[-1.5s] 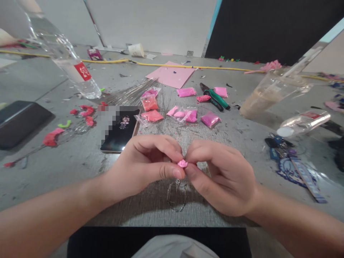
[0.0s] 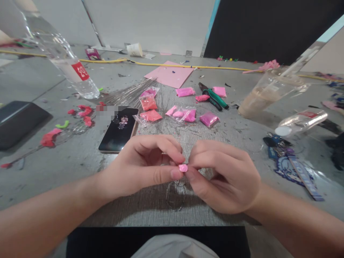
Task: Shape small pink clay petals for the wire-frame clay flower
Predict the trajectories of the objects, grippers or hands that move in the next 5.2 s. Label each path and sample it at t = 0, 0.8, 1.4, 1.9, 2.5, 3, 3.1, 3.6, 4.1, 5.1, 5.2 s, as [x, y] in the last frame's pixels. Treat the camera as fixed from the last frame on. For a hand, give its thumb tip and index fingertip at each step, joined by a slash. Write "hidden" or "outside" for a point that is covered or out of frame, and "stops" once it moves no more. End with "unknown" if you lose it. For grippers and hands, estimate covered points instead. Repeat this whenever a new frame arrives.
small pink clay rose: [183, 168] [182, 164] [178, 151] [173, 146] [167, 148] [167, 148] [167, 148] [167, 148] [167, 148] [167, 148] hidden
pink clay lump: hidden [156, 137] hidden hidden [157, 139] [168, 132] [173, 136] [176, 139] [173, 143] [156, 135] hidden
left hand: [187, 178]/[188, 170] [188, 173]/[200, 173] [182, 157]/[188, 154] [172, 146]/[173, 149] [161, 142]/[166, 135] [171, 134]/[171, 127] [177, 138]/[177, 131] [181, 145]/[176, 135] [181, 146]/[179, 137] [171, 133]/[171, 128] [179, 146]/[179, 146]
right hand: [186, 172]/[192, 183] [178, 177]/[199, 180] [199, 153]/[189, 150] [196, 127]/[195, 140] [191, 132]/[186, 131] [191, 131]/[188, 125] [186, 136]/[183, 130] [182, 142]/[179, 144] [198, 131]/[200, 142] [176, 150]/[180, 151] [178, 158]/[177, 157]

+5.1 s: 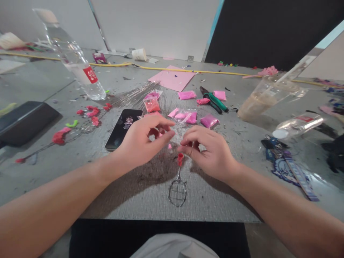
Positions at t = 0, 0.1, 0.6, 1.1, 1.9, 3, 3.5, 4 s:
small pink clay rose: [170, 146] hidden hidden hidden hidden [175, 143] [181, 148] [179, 147]
tiny pink clay petal: hidden hidden hidden hidden [187, 145] hidden [188, 164] [191, 157]
left hand: [174, 132]/[174, 128] [181, 145]/[181, 145] [185, 154]/[181, 159] [181, 156]/[181, 159] [176, 145]/[176, 146] [176, 143]/[178, 146] [182, 150]/[186, 156] [179, 150]/[187, 151]
right hand: [179, 148]/[182, 149] [180, 155]/[180, 153] [183, 157]/[177, 154] [183, 156]/[176, 155] [185, 147]/[190, 143] [200, 130]/[196, 146] [189, 167]/[182, 165] [189, 161]/[184, 164]

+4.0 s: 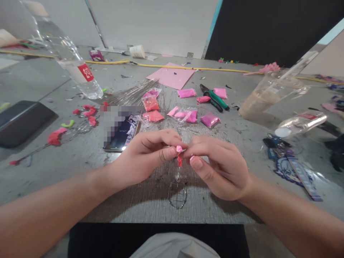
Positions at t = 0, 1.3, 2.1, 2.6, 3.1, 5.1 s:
small pink clay rose: [179, 149] [180, 153] [185, 156] [186, 159] [185, 164] [170, 145]
left hand: [179, 151]/[187, 152] [180, 158]/[189, 154] [187, 161]/[196, 160] [189, 159]/[199, 165] [186, 168]/[199, 170] unknown
right hand: [189, 163]/[184, 166] [188, 161]/[191, 171] [187, 161]/[194, 176] [188, 162]/[200, 180] [183, 170]/[201, 183] [194, 127]/[189, 122]

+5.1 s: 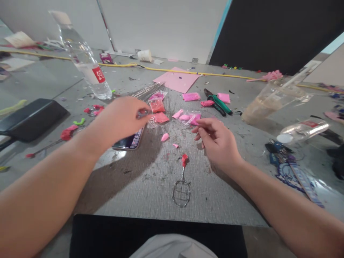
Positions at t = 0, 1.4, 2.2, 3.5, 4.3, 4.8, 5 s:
right hand: [199, 130]/[194, 124] [189, 138]/[188, 140] [189, 141]/[186, 142] [189, 141]/[186, 142] [188, 142]/[186, 143] [191, 141]/[186, 141] [191, 141]/[184, 140]

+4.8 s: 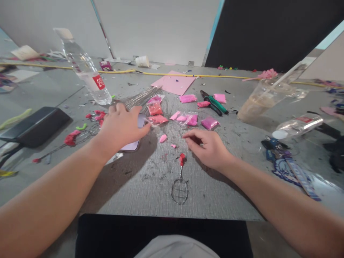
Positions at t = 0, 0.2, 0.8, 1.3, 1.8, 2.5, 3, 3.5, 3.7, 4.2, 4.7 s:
pink clay lump: [163, 138] [163, 137] [179, 137] [180, 142] [170, 134] [161, 134] [161, 134] [161, 134] [161, 134] hidden hidden
left hand: [150, 124]/[140, 108] [168, 138]/[164, 132] [184, 140]/[184, 137] [186, 146]/[183, 145] [172, 139]/[174, 134] [174, 135]/[174, 135] [183, 150]/[180, 158] [182, 155]/[181, 161] [180, 154]/[181, 160] [177, 146]/[177, 152] [170, 146]/[175, 144]
right hand: [187, 140]/[183, 141] [187, 140]/[181, 140] [184, 139]/[182, 138] [185, 144]/[185, 148] [195, 131]/[200, 142] [183, 143]/[180, 143] [184, 155]/[177, 150] [184, 155]/[177, 152] [182, 155]/[178, 152] [183, 142]/[181, 142] [189, 127]/[190, 135]

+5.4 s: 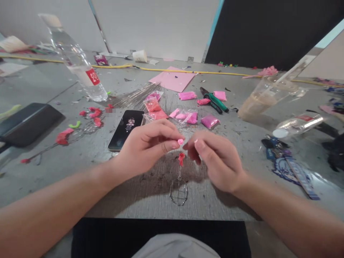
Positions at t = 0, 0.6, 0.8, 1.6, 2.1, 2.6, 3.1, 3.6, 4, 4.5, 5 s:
small pink clay rose: [181, 142] [186, 150] [186, 152] [188, 152] [186, 156] [187, 155] [187, 152] [181, 138] [182, 138] [184, 140] [181, 136]
tiny pink clay petal: [196, 142] [190, 152] [188, 154] hidden hidden hidden hidden hidden hidden hidden hidden
left hand: [181, 143]/[184, 144] [185, 155]/[190, 154] [185, 155]/[188, 155] [187, 157]/[200, 153] [188, 162]/[192, 157] [188, 157]/[196, 157] [186, 154]/[193, 156] [184, 142]/[184, 141] [184, 142]/[185, 141] [185, 150]/[186, 141] [184, 141]/[183, 141]
right hand: [195, 143]/[188, 157] [191, 157]/[187, 170] [189, 157]/[189, 171] [187, 159]/[195, 175] [186, 158]/[188, 167] [189, 160]/[191, 168] [191, 160]/[190, 165] [195, 150]/[196, 160] [187, 149]/[185, 149] [189, 146]/[188, 150] [185, 145]/[186, 139]

